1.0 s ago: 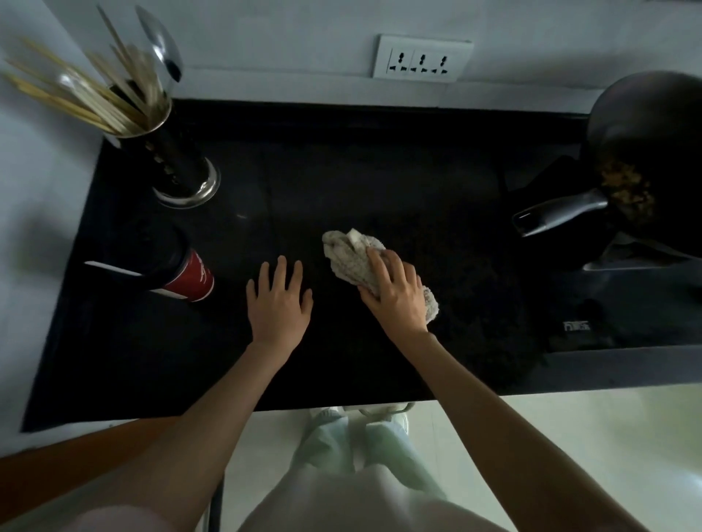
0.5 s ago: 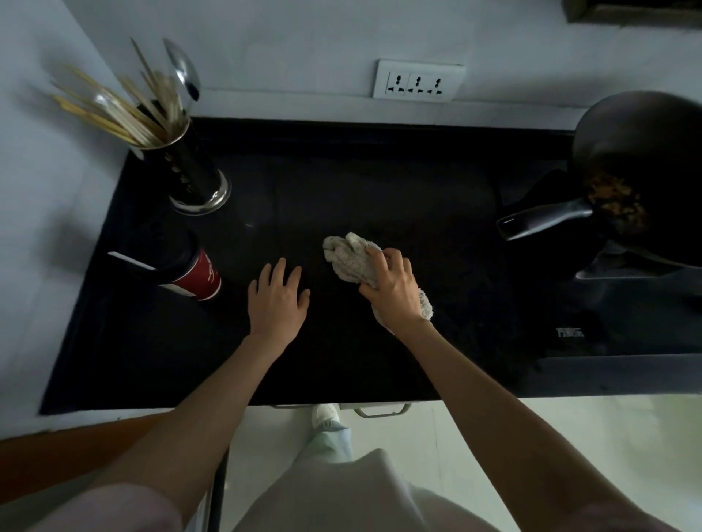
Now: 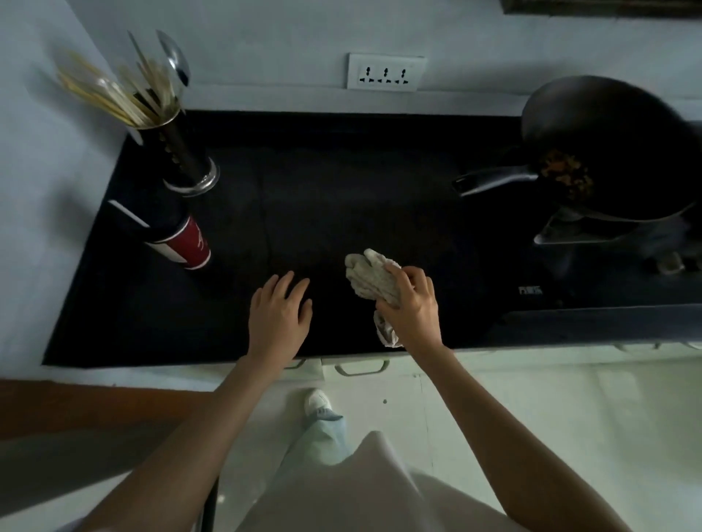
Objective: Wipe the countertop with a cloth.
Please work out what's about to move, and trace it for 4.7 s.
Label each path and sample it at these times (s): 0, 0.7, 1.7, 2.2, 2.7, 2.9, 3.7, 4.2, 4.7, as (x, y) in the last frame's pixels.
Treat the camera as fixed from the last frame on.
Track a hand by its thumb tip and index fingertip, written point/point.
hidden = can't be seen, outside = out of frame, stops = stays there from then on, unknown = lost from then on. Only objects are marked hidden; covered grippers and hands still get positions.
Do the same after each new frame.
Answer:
crumpled beige cloth: (377, 286) (642, 443) outside outside outside outside outside outside outside
left hand: (306, 307)/(302, 286) (484, 397)/(493, 368) outside outside outside outside outside outside outside
right hand: (381, 303)/(389, 266) (634, 475)/(681, 446) outside outside outside outside outside outside outside

